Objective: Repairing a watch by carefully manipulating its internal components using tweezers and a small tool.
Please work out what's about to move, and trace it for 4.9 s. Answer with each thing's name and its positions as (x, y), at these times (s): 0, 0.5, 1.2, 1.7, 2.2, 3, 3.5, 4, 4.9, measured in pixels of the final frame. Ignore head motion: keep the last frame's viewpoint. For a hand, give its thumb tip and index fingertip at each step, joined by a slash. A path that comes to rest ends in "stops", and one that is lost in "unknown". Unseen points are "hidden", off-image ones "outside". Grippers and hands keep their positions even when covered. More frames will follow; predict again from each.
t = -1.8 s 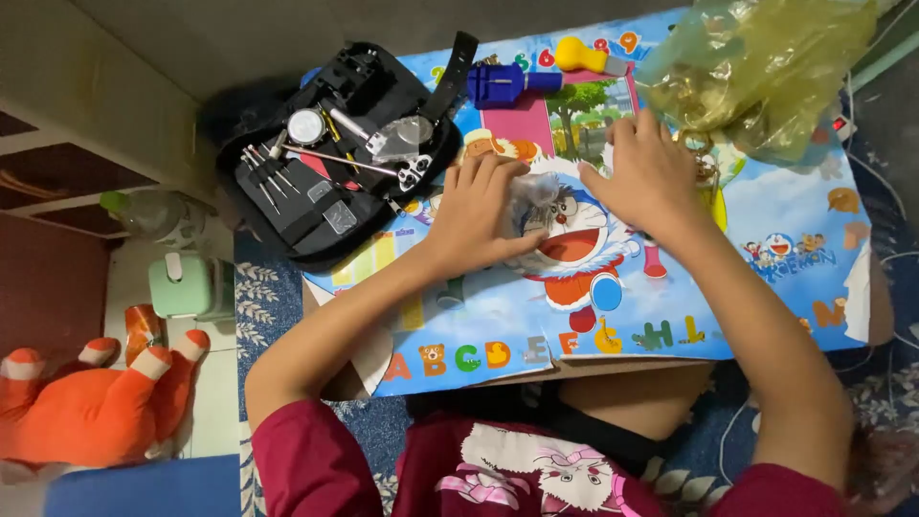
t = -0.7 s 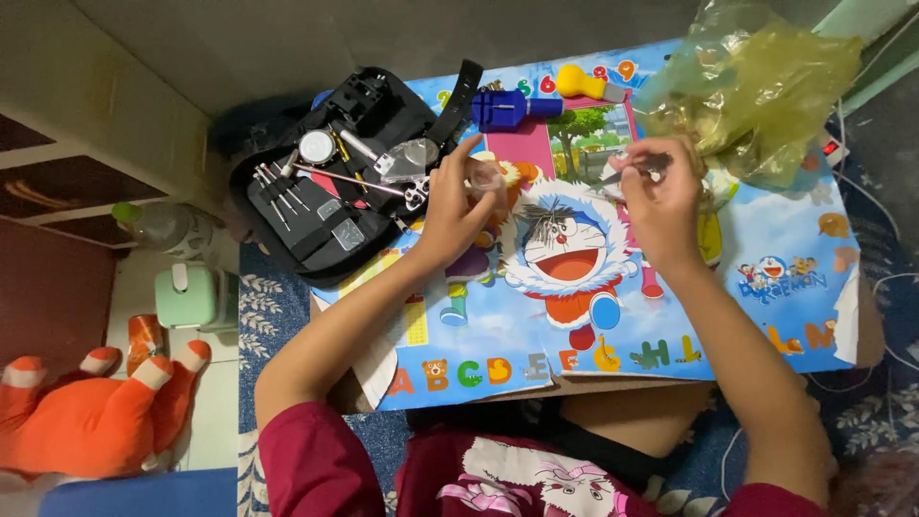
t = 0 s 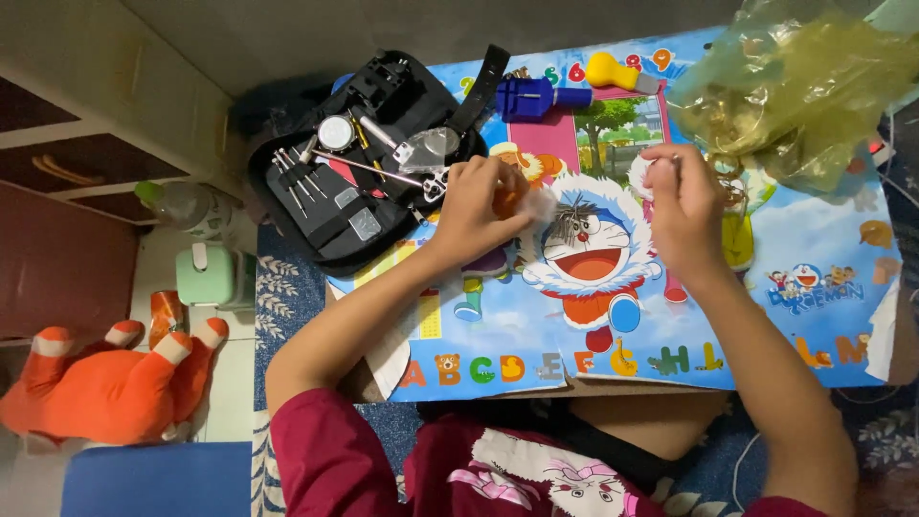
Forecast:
small clear plastic container: (536, 204) (529, 189) (525, 190) (518, 188) (521, 193) (524, 196) (526, 203) (524, 204) (533, 216)
metal tweezers: (662, 169) (650, 192) (663, 167) (641, 188) (651, 220) stops
left hand: (533, 209)/(514, 193) (528, 192)/(524, 175) (533, 204)/(521, 190) (526, 192)/(509, 178) (533, 198)/(516, 181) (536, 203)/(523, 181) (539, 206)/(529, 181) (540, 206)/(530, 180) (548, 223)/(543, 197)
right hand: (663, 161)/(643, 161) (710, 167)/(693, 111) (644, 178)/(630, 192) (614, 198)/(642, 159) (561, 236)/(579, 187) (567, 215)/(571, 203) (578, 220)/(571, 204) (579, 215)/(573, 207) (572, 193)/(568, 199)

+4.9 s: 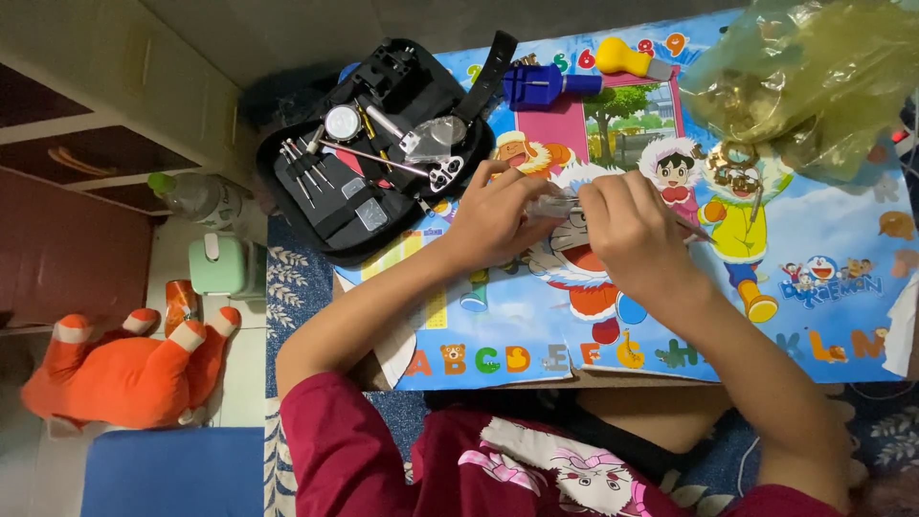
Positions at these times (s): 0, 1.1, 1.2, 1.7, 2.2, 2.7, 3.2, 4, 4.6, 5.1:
small clear plastic container: (546, 208) (548, 220) (547, 219) (541, 217) (537, 219) (543, 221) (535, 194) (563, 199) (547, 208) (553, 203)
metal tweezers: (678, 220) (678, 220) (678, 220) (678, 220) (678, 220) (678, 220) (644, 206) (652, 199) (628, 193) (620, 202)
left hand: (561, 215)/(556, 188) (561, 226)/(565, 197) (562, 228)/(564, 200) (562, 224)/(563, 194) (558, 228)/(554, 192) (559, 237)/(559, 182) (542, 212)/(528, 152) (549, 215)/(549, 176) (554, 204)/(554, 201) (548, 202)/(562, 190)
right hand: (586, 185)/(582, 190) (558, 215)/(566, 231) (565, 221)/(558, 229) (560, 220)/(554, 217) (558, 219)/(554, 217) (573, 200)/(552, 198) (641, 204)/(653, 161) (659, 195)/(669, 187) (635, 185)/(632, 183) (617, 198)/(605, 191)

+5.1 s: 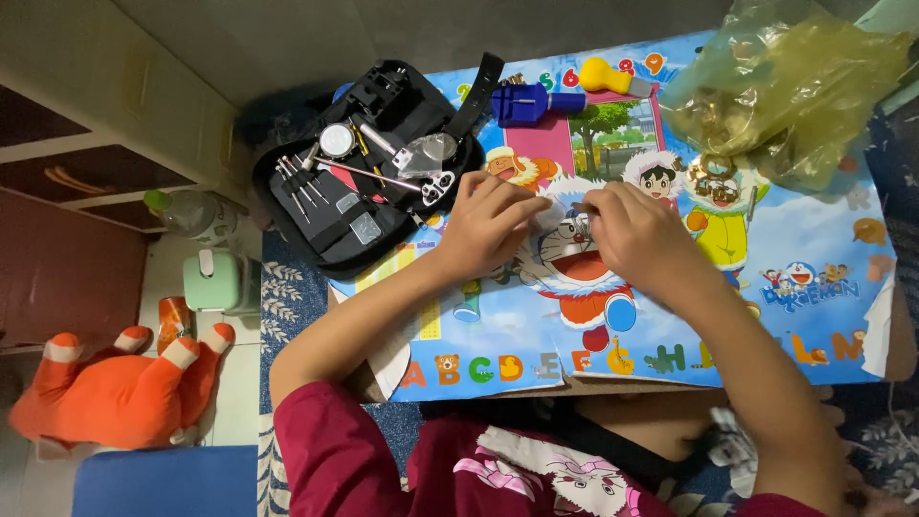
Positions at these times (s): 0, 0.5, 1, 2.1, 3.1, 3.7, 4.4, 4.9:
small clear plastic container: (540, 213) (532, 216) (551, 230) (558, 220) (539, 238) (522, 217) (542, 216) (544, 236)
metal tweezers: (597, 208) (612, 201) (621, 198) (611, 202) (622, 258) (609, 287) (599, 295) (649, 246)
left hand: (536, 211)/(549, 200) (533, 211)/(543, 201) (548, 237)/(545, 199) (548, 223)/(543, 210) (562, 237)/(540, 216) (540, 216)/(514, 208) (543, 226)/(528, 213) (545, 241)/(532, 233)
right hand: (601, 207)/(589, 201) (596, 201)/(604, 197) (609, 187)/(622, 196) (615, 209)/(629, 219) (587, 245)/(584, 245) (573, 279)/(567, 282) (569, 282)/(559, 285) (620, 241)/(603, 244)

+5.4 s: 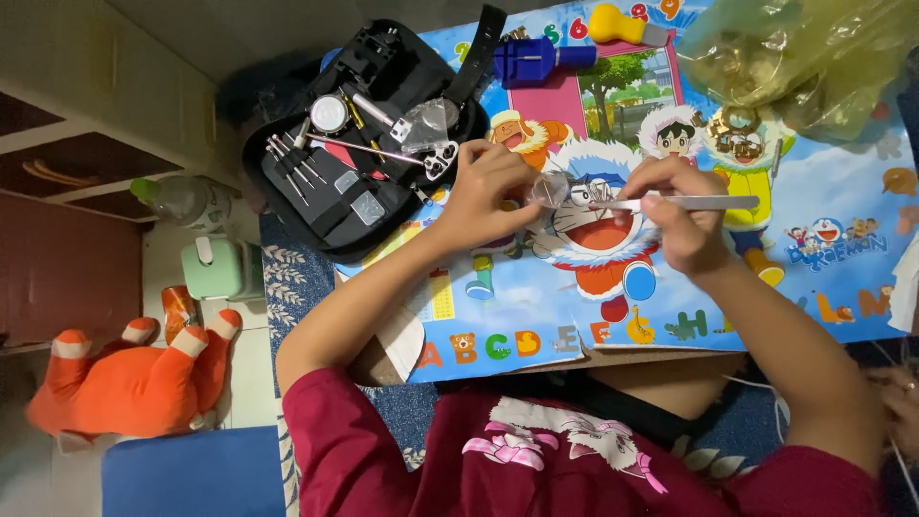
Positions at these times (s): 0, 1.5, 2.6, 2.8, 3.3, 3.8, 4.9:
metal tweezers: (678, 203) (622, 224) (668, 192) (658, 188) (660, 177) (643, 191) (641, 192)
left hand: (549, 200)/(536, 192) (547, 188)/(538, 192) (542, 191)/(532, 193) (544, 195)/(537, 196) (543, 188)/(537, 192) (542, 187)/(537, 192) (530, 191)/(524, 193)
right hand: (642, 200)/(623, 197) (598, 230)/(583, 226) (639, 207)/(617, 198) (633, 201)/(615, 187) (636, 175)/(617, 174) (612, 184)/(605, 196) (617, 194)/(607, 189)

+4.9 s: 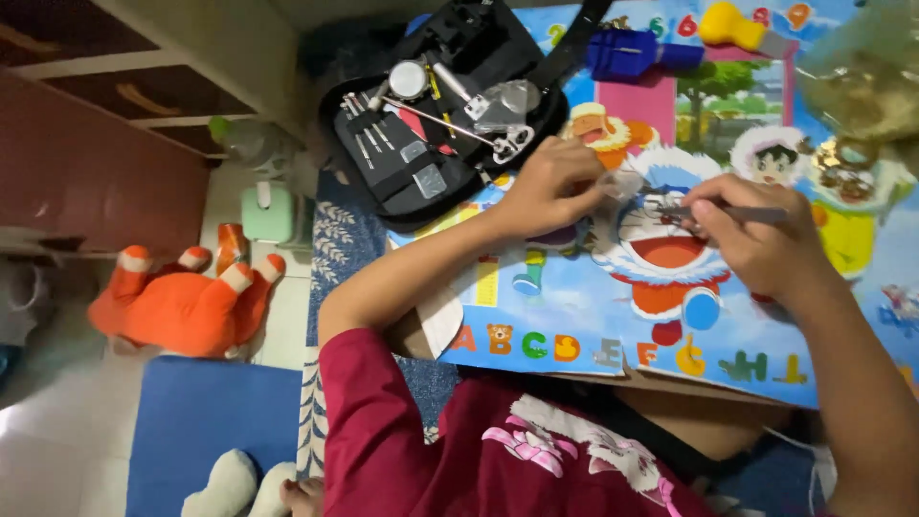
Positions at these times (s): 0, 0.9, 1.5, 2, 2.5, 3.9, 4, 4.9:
small clear plastic container: (620, 185) (631, 187) hidden hidden hidden (651, 212) (650, 214) (626, 158)
metal tweezers: (732, 214) hidden hidden hidden hidden (702, 209) (719, 199) (697, 224)
left hand: (609, 193)/(601, 194) (625, 200)/(624, 185) (625, 194)/(615, 185) (625, 198)/(617, 189) unknown
right hand: (703, 212)/(693, 205) outside (779, 464)/(771, 460) (680, 423)/(670, 418) (624, 438)/(619, 433) (679, 205)/(683, 202) (695, 197)/(696, 193) (700, 225)/(702, 198)

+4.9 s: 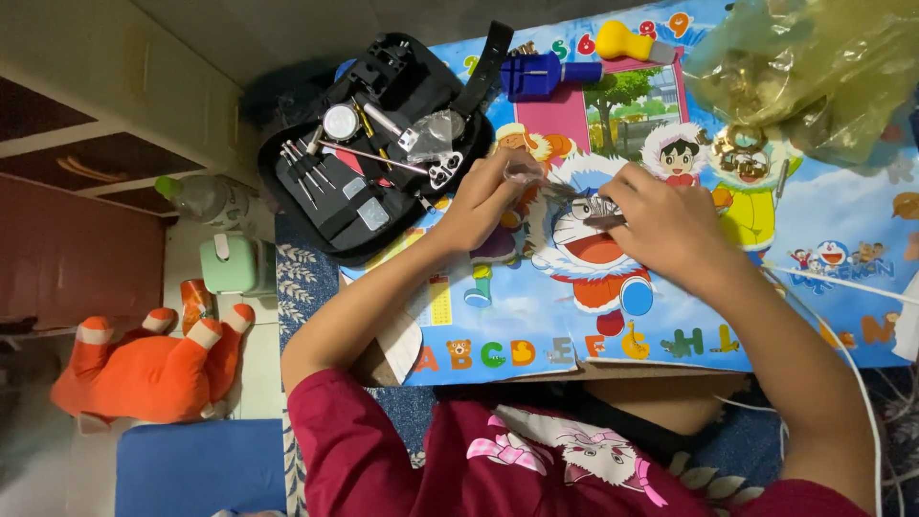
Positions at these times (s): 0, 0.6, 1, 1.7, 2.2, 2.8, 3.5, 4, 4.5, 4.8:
small clear plastic container: (523, 172) (531, 178) (525, 176) (537, 196) (558, 224) (553, 227) (558, 234) stops
metal tweezers: (606, 221) (606, 221) (606, 221) (593, 206) (587, 218) (587, 210) (587, 227) (585, 234) (615, 197) (668, 162)
left hand: (524, 173)/(546, 166) (533, 181)/(547, 174) (529, 180)/(533, 172) (553, 203)/(539, 187) (565, 233)/(550, 203) (565, 244)/(551, 212) (565, 251)/(553, 221) (564, 258)/(551, 226) (561, 251)/(551, 221) (560, 250)/(551, 219)
right hand: (610, 221)/(608, 197) (612, 227)/(607, 211) (622, 221)/(605, 209) (607, 201)/(595, 196) (575, 208)/(573, 215) (572, 212)/(569, 220) (558, 234)/(558, 232) (564, 236)/(556, 233) (612, 200)/(600, 195) (657, 154)/(652, 160)

